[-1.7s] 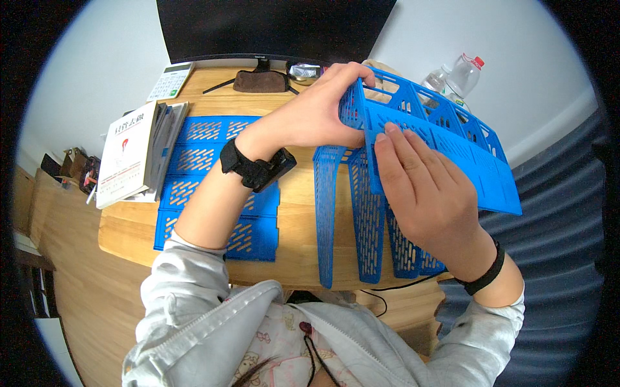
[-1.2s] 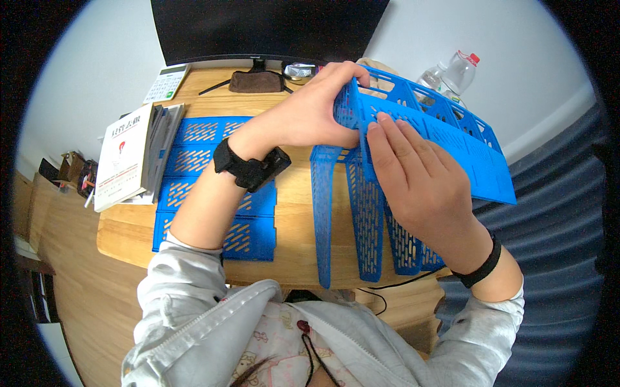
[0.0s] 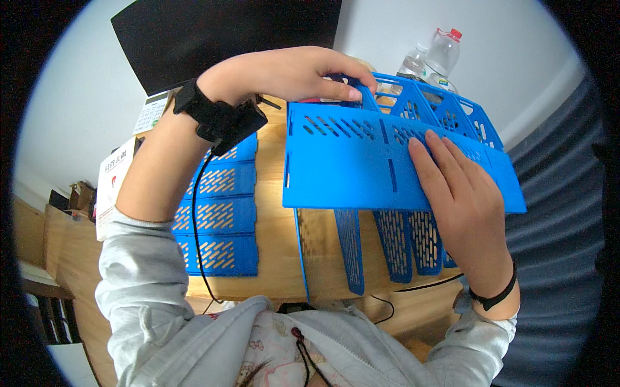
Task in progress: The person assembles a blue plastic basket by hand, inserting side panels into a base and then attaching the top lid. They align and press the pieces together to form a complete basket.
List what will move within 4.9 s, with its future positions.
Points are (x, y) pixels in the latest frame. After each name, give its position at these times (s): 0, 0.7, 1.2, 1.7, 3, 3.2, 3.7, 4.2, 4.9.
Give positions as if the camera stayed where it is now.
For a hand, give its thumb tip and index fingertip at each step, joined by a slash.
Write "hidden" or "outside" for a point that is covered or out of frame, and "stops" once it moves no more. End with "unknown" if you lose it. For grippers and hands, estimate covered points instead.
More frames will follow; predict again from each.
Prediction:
blue slotted lid panel: (431, 164) (432, 165) (434, 168) (432, 166) (427, 152) (428, 154) (435, 160) (441, 164) (436, 165)
blue basket frame with dividers: (389, 189) (392, 187) (394, 189) (397, 188) (398, 179) (399, 179) (403, 181) stops
left hand: (365, 97)/(376, 93) (367, 105)/(369, 101) (374, 120)/(385, 122) (371, 117)/(379, 117) (367, 111)/(378, 106) (368, 111)/(375, 107) (373, 113)/(377, 109) (359, 106)/(382, 115) (371, 115)/(380, 110)
right hand: (420, 182)/(409, 141) (430, 184)/(419, 144) (434, 184)/(422, 142) (436, 181)/(424, 141) (436, 164)/(429, 130) (438, 164)/(431, 132) (442, 171)/(439, 138) stops

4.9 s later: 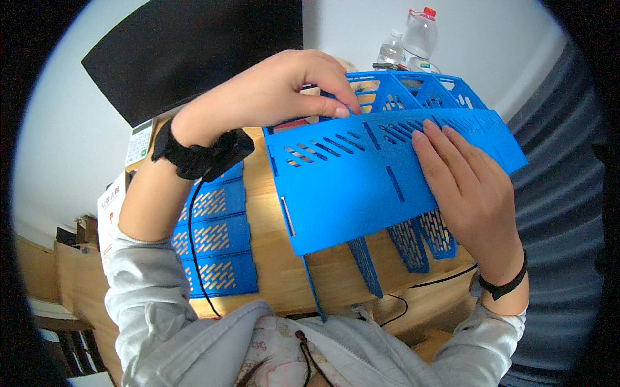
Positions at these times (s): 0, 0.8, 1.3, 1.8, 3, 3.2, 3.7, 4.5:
blue slotted lid panel: (419, 163) (412, 160) (409, 155) (428, 159) (412, 163) stops
right hand: (431, 169)/(421, 136) (420, 174)/(409, 136) (421, 164)/(413, 132) (439, 169)/(431, 133) (425, 172)/(416, 136) stops

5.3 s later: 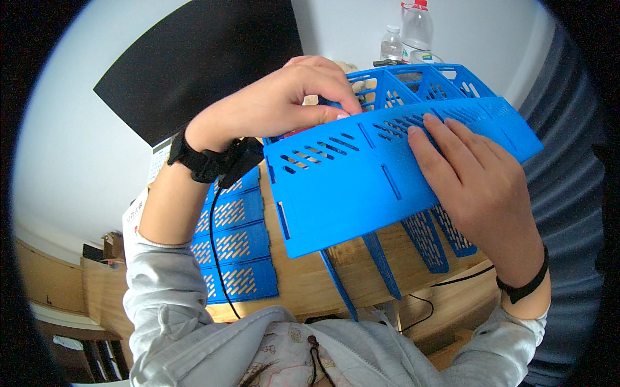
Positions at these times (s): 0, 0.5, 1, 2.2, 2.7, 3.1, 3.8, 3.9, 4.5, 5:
blue slotted lid panel: (417, 157) (417, 158) (420, 156) (375, 170) (379, 165) (387, 166) (394, 176) (402, 177) stops
blue basket frame with dividers: (397, 182) (397, 183) (398, 181) (364, 209) (358, 213) (363, 209) (369, 207) stops
left hand: (342, 124)/(352, 120) (343, 124)/(354, 121) (329, 89)/(337, 74) (258, 97)/(271, 85) (266, 71)/(287, 46) (364, 107)/(392, 108) (380, 120)/(376, 119) (380, 121)/(377, 118) (382, 121)/(380, 117) (381, 122)/(385, 119)
right hand: (428, 167)/(413, 130) (428, 170)/(414, 132) (431, 166)/(421, 133) (365, 180)/(349, 146) (445, 190)/(415, 142) (438, 188)/(420, 155) (447, 196)/(425, 158) (450, 198)/(429, 160) stops

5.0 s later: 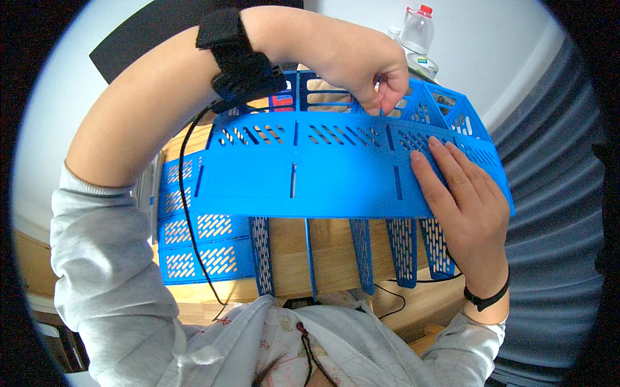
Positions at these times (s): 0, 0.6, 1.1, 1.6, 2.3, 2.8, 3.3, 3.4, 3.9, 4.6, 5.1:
blue slotted lid panel: (388, 166) (391, 166) (389, 164) (384, 159) (384, 156) (358, 159) (350, 157) (350, 159) (355, 154) (354, 159) (354, 165)
left hand: (378, 116)/(381, 113) (384, 119)/(383, 121) (384, 116)/(384, 121) (372, 107)/(364, 103) (368, 94)/(371, 106) (366, 101)/(376, 116) (425, 100)/(423, 98) (421, 86)/(419, 79) (426, 105)/(428, 109) (416, 130)/(414, 124) (422, 134)/(421, 128)
right hand: (430, 190)/(414, 155) (433, 185)/(418, 156) (429, 183)/(415, 154) (424, 178)/(411, 148) (426, 174)/(409, 140) (466, 187)/(459, 157) (461, 189)/(456, 155) (459, 190)/(455, 159) (449, 181)/(446, 155) (451, 184)/(447, 159) (451, 189)/(448, 162)

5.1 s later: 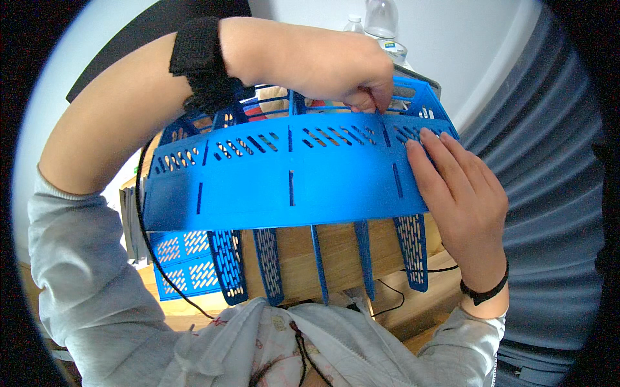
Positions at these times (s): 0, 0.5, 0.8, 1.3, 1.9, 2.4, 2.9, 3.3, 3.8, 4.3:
blue slotted lid panel: (294, 167) (296, 163) (292, 157) (294, 152) (296, 162) (289, 164) (288, 163) stops
left hand: (374, 115)/(377, 108) (376, 97)/(389, 101) (433, 91)/(438, 89) (429, 103)/(441, 108) (435, 108)/(438, 105) (434, 107)/(431, 102) (428, 110)/(426, 98) (430, 111)/(428, 103) (416, 104)/(426, 105) (353, 112)/(352, 25)
right hand: (424, 177)/(413, 144) (468, 176)/(465, 144) (455, 160)/(461, 120) (452, 167)/(444, 140) (455, 180)/(448, 149) (444, 192)/(437, 162) (444, 186)/(441, 156) (444, 186)/(441, 149) (439, 175)/(436, 138) (453, 246)/(464, 94)

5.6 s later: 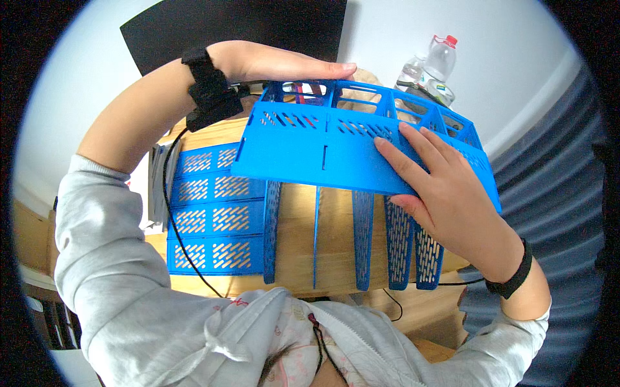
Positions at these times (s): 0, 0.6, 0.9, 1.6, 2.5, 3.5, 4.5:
blue slotted lid panel: (387, 155) (391, 156) (392, 159) (385, 152) (381, 151) (385, 146) (403, 145)
left hand: (353, 70)/(350, 82) (429, 65)/(389, 95) (452, 91)/(425, 100) (445, 106)/(421, 97) (454, 166)/(446, 116) (449, 70)/(384, 13) (287, 201)/(288, 97)
right hand: (396, 197)/(381, 143) (394, 203)/(380, 145) (389, 206)/(375, 147) (421, 222)/(418, 137) (469, 196)/(480, 131) (475, 186)/(459, 99) (383, 82)/(349, 50)

